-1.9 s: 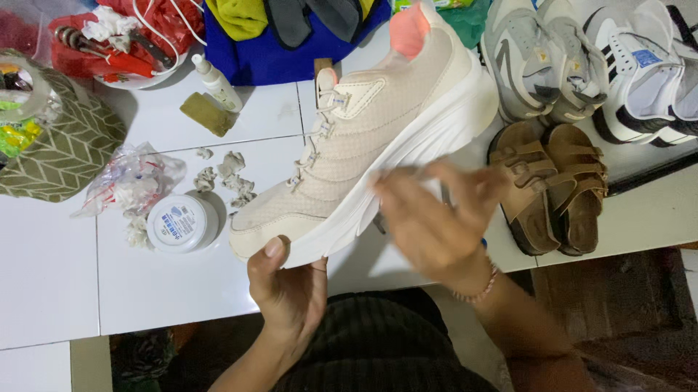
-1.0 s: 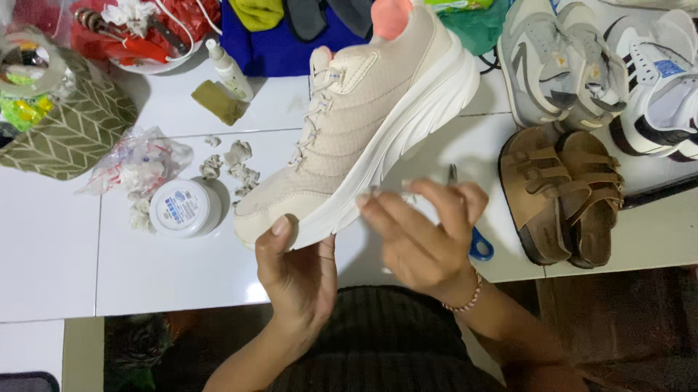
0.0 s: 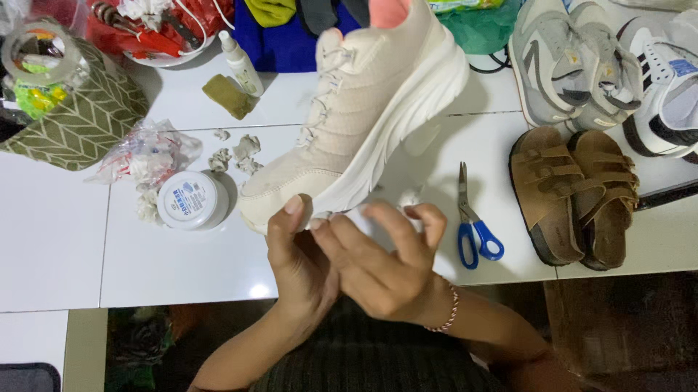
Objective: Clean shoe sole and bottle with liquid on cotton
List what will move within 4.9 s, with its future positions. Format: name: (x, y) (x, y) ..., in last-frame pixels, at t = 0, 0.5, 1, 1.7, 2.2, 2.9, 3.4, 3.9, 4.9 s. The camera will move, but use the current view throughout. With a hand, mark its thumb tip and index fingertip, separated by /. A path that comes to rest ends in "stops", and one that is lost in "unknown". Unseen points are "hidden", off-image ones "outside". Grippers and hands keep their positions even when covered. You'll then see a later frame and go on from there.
beige sneaker with white sole: (360, 120) (420, 137) (398, 136) (408, 134) (398, 138) (411, 134) (388, 221) (388, 216) (390, 226)
white cotton wad: (322, 218) (409, 209) (398, 209) (402, 170) (485, 139) (606, 94) (445, 94) (446, 86) (417, 179)
left hand: (295, 208)/(316, 195) (262, 240)/(282, 213) (265, 240)/(281, 232) (271, 242)/(292, 188) (280, 246)/(291, 211) (266, 249)/(280, 185) (307, 325)/(340, 275) (376, 163)/(378, 187) (352, 182)/(377, 198)
right hand: (330, 234)/(340, 244) (414, 225)/(418, 213) (408, 204)/(407, 197) (408, 182)/(404, 171) (413, 170)/(406, 164) (634, 117)/(620, 113) (452, 100)/(455, 100) (444, 96)/(445, 92) (429, 188)/(416, 198)

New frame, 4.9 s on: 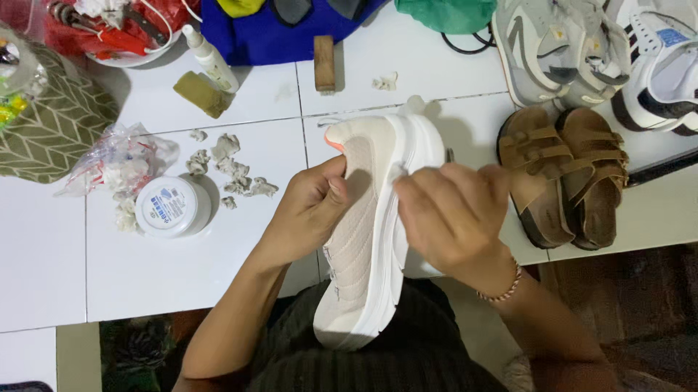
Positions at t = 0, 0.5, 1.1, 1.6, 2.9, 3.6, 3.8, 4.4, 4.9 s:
beige sneaker with white sole: (373, 223) (367, 221) (369, 219) (370, 216) (318, 177) stops
white cotton wad: (397, 173) (389, 186) (380, 202) (374, 218) (413, 192) (416, 190) (419, 191) (423, 196) (398, 182)
left hand: (331, 179)/(360, 193) (322, 172)/(359, 177) (329, 168)/(365, 176) (330, 170)/(358, 184) (411, 199)/(416, 186) (402, 193)/(400, 190) (406, 194)/(407, 187) (413, 207)/(407, 167) (393, 192)/(388, 176)
right hand: (410, 182)/(397, 193) (389, 212)/(381, 219) (383, 211)/(379, 224) (387, 235)/(378, 235) (423, 206)/(426, 192) (427, 207)/(432, 201) (432, 209)/(437, 202) (442, 200)/(440, 196) (435, 155)/(439, 148)

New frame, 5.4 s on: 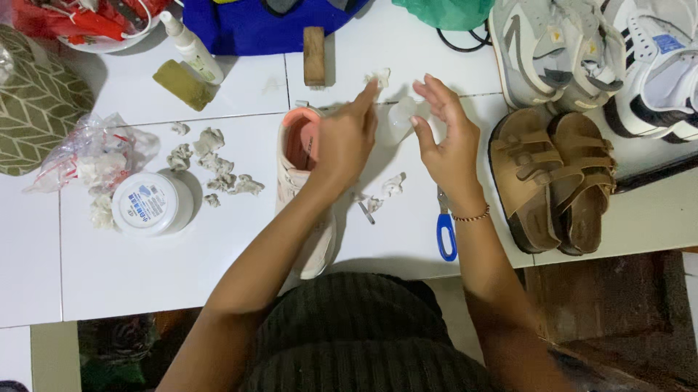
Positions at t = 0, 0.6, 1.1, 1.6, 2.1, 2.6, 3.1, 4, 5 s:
white cotton wad: hidden hidden hidden hidden hidden hidden hidden (379, 167) (352, 137)
left hand: (370, 119)/(375, 89) (417, 139)/(385, 82) (420, 166)/(378, 112) (400, 164)/(361, 110) (399, 171)/(365, 120) (402, 174)/(375, 117) (385, 147)/(356, 110) (366, 174)/(345, 136) (341, 150)/(336, 141)
right hand: (414, 121)/(427, 82) (411, 122)/(430, 81) (412, 120)/(428, 84) (409, 122)/(423, 89) (409, 122)/(422, 92) (409, 123)/(420, 95) (409, 124)/(421, 97) (389, 174)/(386, 159) (388, 140)/(418, 111)

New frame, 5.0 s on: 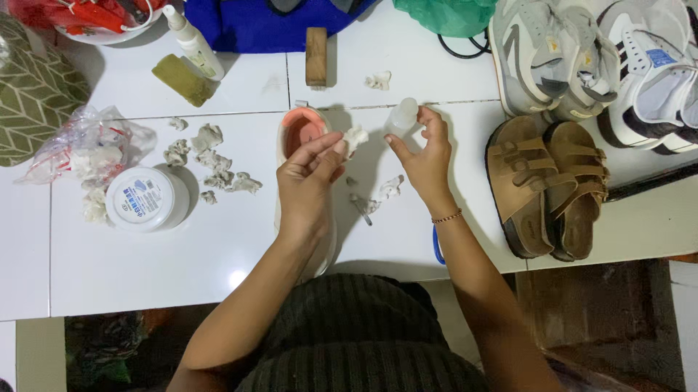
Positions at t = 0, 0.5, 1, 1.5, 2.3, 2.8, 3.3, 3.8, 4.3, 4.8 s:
beige sneaker with white sole: (300, 180) (300, 180) (305, 186) (284, 182) (341, 230) (339, 227) (337, 230) (334, 228) (328, 228) (326, 231)
white cotton wad: (354, 138) (372, 159) (385, 152) (413, 143) (377, 82) (401, 212) (370, 256) (366, 238) (366, 277) (359, 267)
left hand: (344, 151)/(338, 141) (364, 173)/(354, 139) (343, 267)/(267, 204) (304, 258)/(251, 201) (258, 225)/(265, 200) (327, 206)/(338, 169) (322, 217)/(332, 198) (318, 218)/(330, 195) (307, 218)/(321, 195) (302, 218)/(317, 185)
right hand: (389, 143)/(420, 116) (377, 164)/(380, 129) (391, 159)/(392, 153) (416, 156)/(419, 150) (390, 87)/(388, 88) (442, 190)/(445, 189) (370, 266)/(374, 260) (372, 248)/(370, 243) (376, 274)/(367, 272) (385, 290)/(359, 276)

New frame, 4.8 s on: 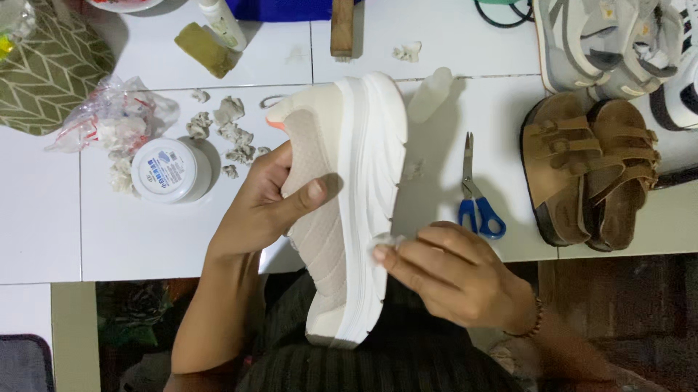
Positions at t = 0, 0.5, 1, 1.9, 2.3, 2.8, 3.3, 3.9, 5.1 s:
beige sneaker with white sole: (347, 207) (356, 212) (375, 222) (379, 223) (381, 223) (383, 221) (375, 216) (369, 208) (365, 212)
white cotton wad: (383, 243) (381, 238) (374, 259) (378, 200) (383, 200) hidden hidden (418, 155) (398, 209)
left hand: (325, 189)/(341, 155) (347, 193)/(362, 161) (360, 195)/(373, 175) (368, 197)/(368, 196) (351, 206)/(379, 189) (357, 206)/(387, 170) (361, 195)/(384, 174) (359, 193)/(386, 153) (342, 195)/(369, 176)
right hand: (410, 269)/(383, 253) (395, 269)/(378, 248) (392, 268)/(380, 255) (389, 197)/(390, 203) (392, 200)/(392, 201) (477, 191)/(417, 193) (451, 196)/(416, 181) (409, 165)/(412, 161) (411, 221)/(399, 215)

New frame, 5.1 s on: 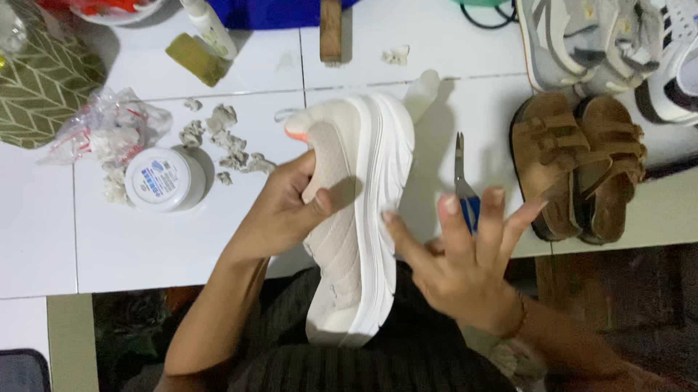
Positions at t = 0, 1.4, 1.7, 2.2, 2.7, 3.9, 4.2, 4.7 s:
beige sneaker with white sole: (354, 216) (311, 180) (299, 183) (298, 158) stops
white cotton wad: (388, 212) (415, 201) (408, 190) (420, 186) (408, 185) (362, 131) (360, 130) (368, 131)
small translucent plastic bottle: (421, 94) (421, 94) (421, 94) (421, 94) (421, 94) (419, 93) (418, 116) (434, 105)
left hand: (331, 200)/(359, 181) (323, 135)/(285, 150) (333, 149)/(307, 140) (409, 214)/(404, 171) (395, 194)/(405, 170) (348, 140)/(348, 135) (344, 141)/(345, 135) (353, 142)/(354, 134)
right hand: (402, 224)/(389, 218) (451, 218)/(419, 201) (413, 211)/(407, 203) (419, 200)/(419, 195) (420, 200)/(419, 193) (408, 120)/(438, 85) (418, 139)/(464, 95) (432, 130)/(425, 106)

